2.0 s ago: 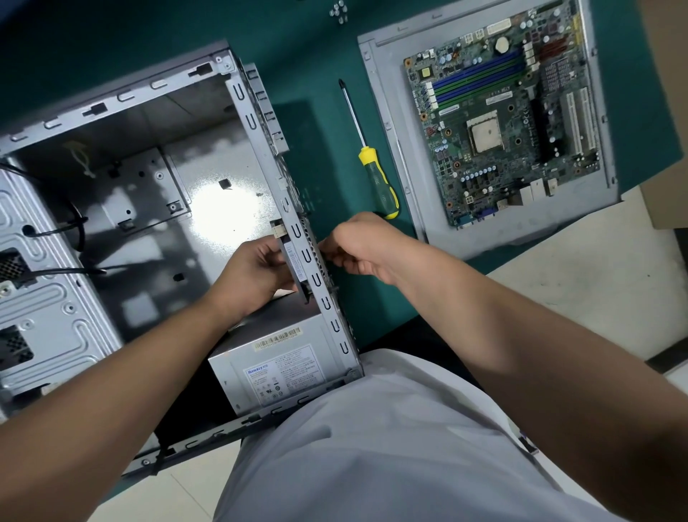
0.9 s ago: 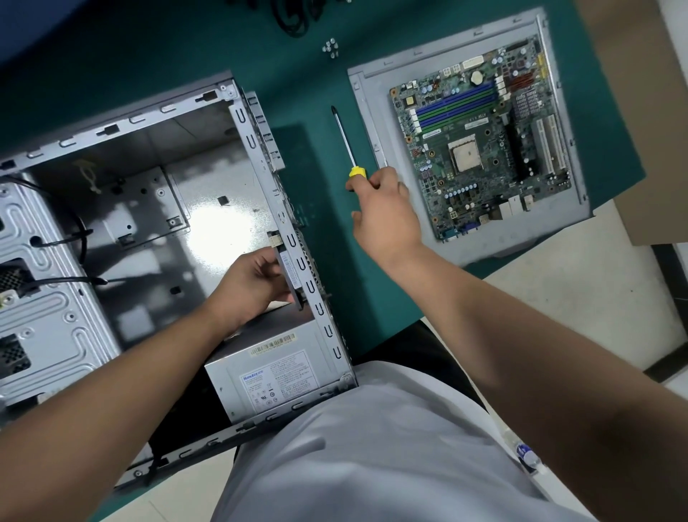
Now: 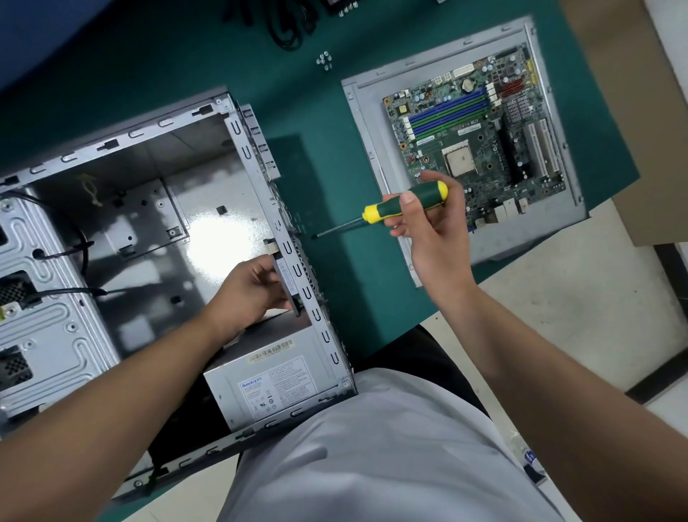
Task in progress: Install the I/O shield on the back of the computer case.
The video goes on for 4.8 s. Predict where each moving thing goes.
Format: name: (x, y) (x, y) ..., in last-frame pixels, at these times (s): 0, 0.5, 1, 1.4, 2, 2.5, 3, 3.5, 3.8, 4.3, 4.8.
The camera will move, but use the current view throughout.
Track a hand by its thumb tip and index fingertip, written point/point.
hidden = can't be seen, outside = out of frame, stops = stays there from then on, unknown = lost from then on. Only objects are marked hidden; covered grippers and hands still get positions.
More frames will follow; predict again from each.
yellow and green screwdriver: (376, 213) (380, 228) (379, 229) (380, 230) (379, 227) (379, 229) (377, 227) (378, 230) stops
right hand: (407, 196)/(419, 180) (412, 201)/(424, 186) (412, 202)/(423, 188) (413, 204)/(421, 196) (412, 204)/(419, 192) (412, 205)/(418, 201) (408, 198)/(417, 195) (412, 197)/(408, 202) (418, 185)/(411, 211) (419, 186)/(406, 209) (425, 197)/(408, 196)

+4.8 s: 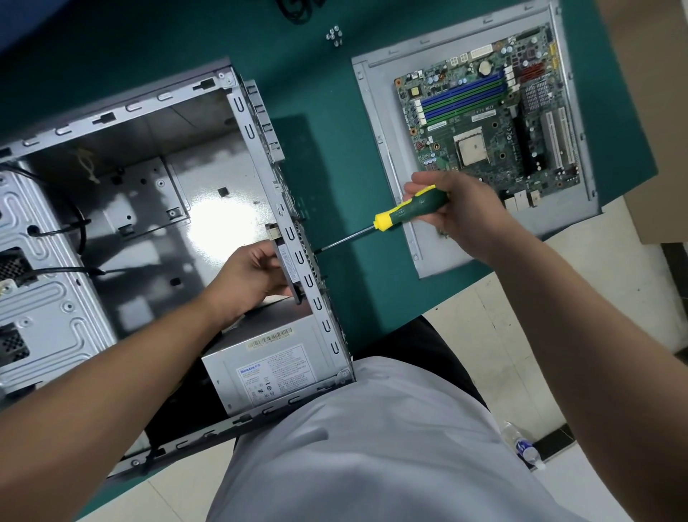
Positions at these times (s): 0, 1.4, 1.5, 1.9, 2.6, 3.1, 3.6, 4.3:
yellow and green screwdriver: (385, 221) (383, 220) (383, 219) (382, 218) (370, 177) (337, 188) stops
right hand: (434, 186)/(416, 184) (428, 178)/(413, 185) (422, 175)/(412, 195) (423, 185)/(412, 192) (402, 192)/(410, 182) (357, 209)/(369, 193) (345, 96)/(356, 84) (354, 43)/(344, 40)

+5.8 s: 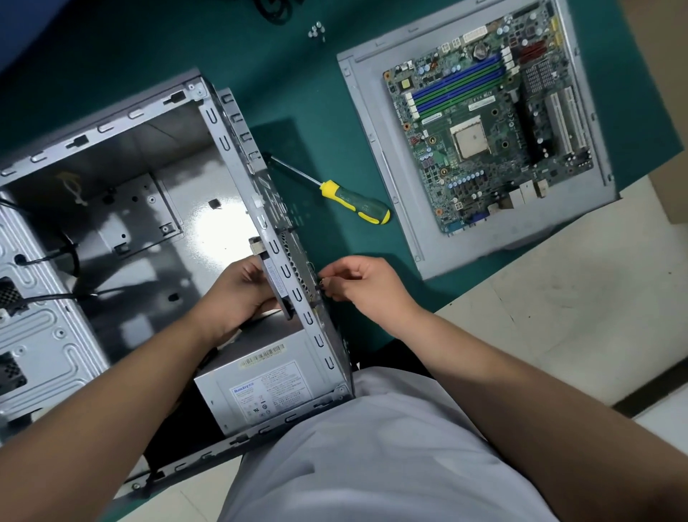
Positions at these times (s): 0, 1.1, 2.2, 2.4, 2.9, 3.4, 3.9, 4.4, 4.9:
yellow and green screwdriver: (332, 190) (332, 190) (332, 190) (332, 190) (332, 190) (332, 190) (332, 190) (334, 189) (343, 177)
right hand: (325, 286)/(320, 279) (320, 282)/(317, 278) (323, 280)/(321, 282) (323, 280)/(321, 282) (321, 282)/(320, 282) (322, 288)/(322, 279) (343, 259)/(333, 255) (362, 223)/(363, 194) (348, 189)/(362, 155)

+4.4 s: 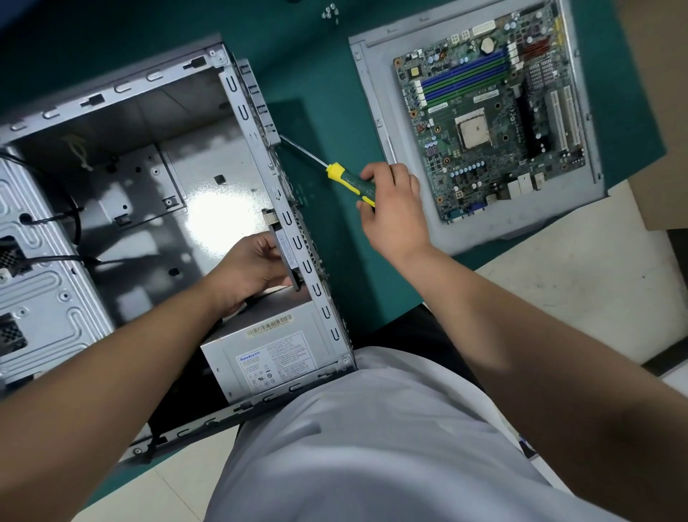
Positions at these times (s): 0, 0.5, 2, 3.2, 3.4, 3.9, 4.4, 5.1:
yellow and green screwdriver: (338, 172) (353, 155) (387, 216) stops
right hand: (364, 207)/(366, 179) (358, 167)/(373, 134) (405, 195)/(430, 172) (434, 178)/(431, 194) (437, 179)/(419, 192) (436, 180)/(420, 182) (432, 180)/(419, 181) (434, 171)/(418, 187)

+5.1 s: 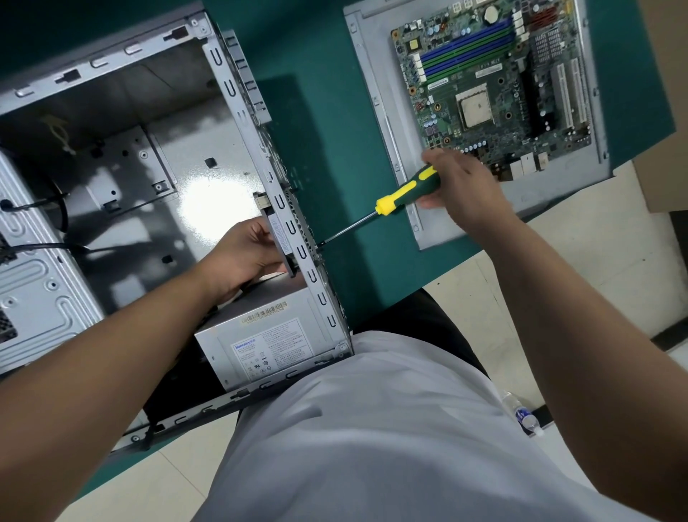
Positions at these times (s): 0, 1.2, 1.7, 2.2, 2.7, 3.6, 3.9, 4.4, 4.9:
yellow and green screwdriver: (387, 206) (387, 204) (385, 203) (388, 209) (387, 206) (389, 212) (389, 211) (390, 213) (403, 174)
left hand: (288, 261)/(297, 254) (287, 262)/(297, 258) (288, 262)/(296, 255) (288, 262)/(297, 254) (289, 262)/(298, 253) (288, 260)/(298, 254) (290, 261)/(303, 252) (292, 263)/(302, 250) (280, 272)/(286, 259)
right hand: (436, 152)/(420, 169) (426, 149)/(422, 177) (433, 155)/(420, 171) (437, 167)/(420, 156) (430, 163)/(417, 161) (426, 173)/(419, 188) (434, 167)/(419, 189) (420, 164)/(417, 192) (444, 163)/(445, 171)

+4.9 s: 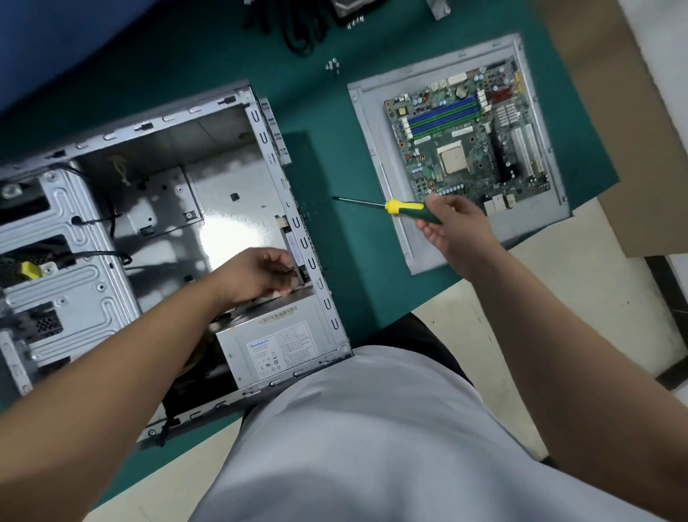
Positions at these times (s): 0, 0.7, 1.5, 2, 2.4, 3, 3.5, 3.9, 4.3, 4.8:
yellow and green screwdriver: (394, 207) (390, 207) (370, 333) stops
left hand: (288, 289)/(294, 278) (286, 277)/(296, 282) (317, 304)/(302, 321) (317, 315)/(307, 319) (313, 319)/(298, 323) (302, 315)/(294, 313) (300, 326)/(293, 315) (286, 328)/(289, 323) (144, 337)/(121, 310) (161, 317)/(82, 275)
right hand: (428, 199)/(429, 206) (390, 216)/(402, 219) (345, 232)/(345, 221) (305, 319)/(300, 304) (307, 306)/(303, 300) (285, 289)/(280, 277) (291, 290)/(287, 274) (290, 297)/(290, 282) (288, 312)/(282, 276) (230, 202)/(197, 137)

